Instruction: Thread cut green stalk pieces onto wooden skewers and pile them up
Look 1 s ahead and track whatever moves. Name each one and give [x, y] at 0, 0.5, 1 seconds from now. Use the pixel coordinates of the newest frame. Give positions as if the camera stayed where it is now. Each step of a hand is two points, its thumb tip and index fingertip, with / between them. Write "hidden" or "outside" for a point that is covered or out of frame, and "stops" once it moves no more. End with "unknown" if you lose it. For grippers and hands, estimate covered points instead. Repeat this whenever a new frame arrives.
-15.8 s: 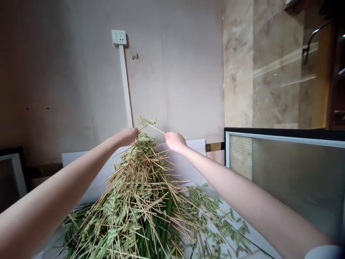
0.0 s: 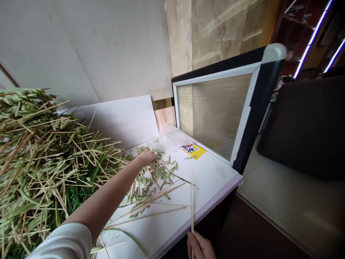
left hand: [152, 163]/[153, 161] [148, 163]/[150, 162] [120, 207]/[124, 206]

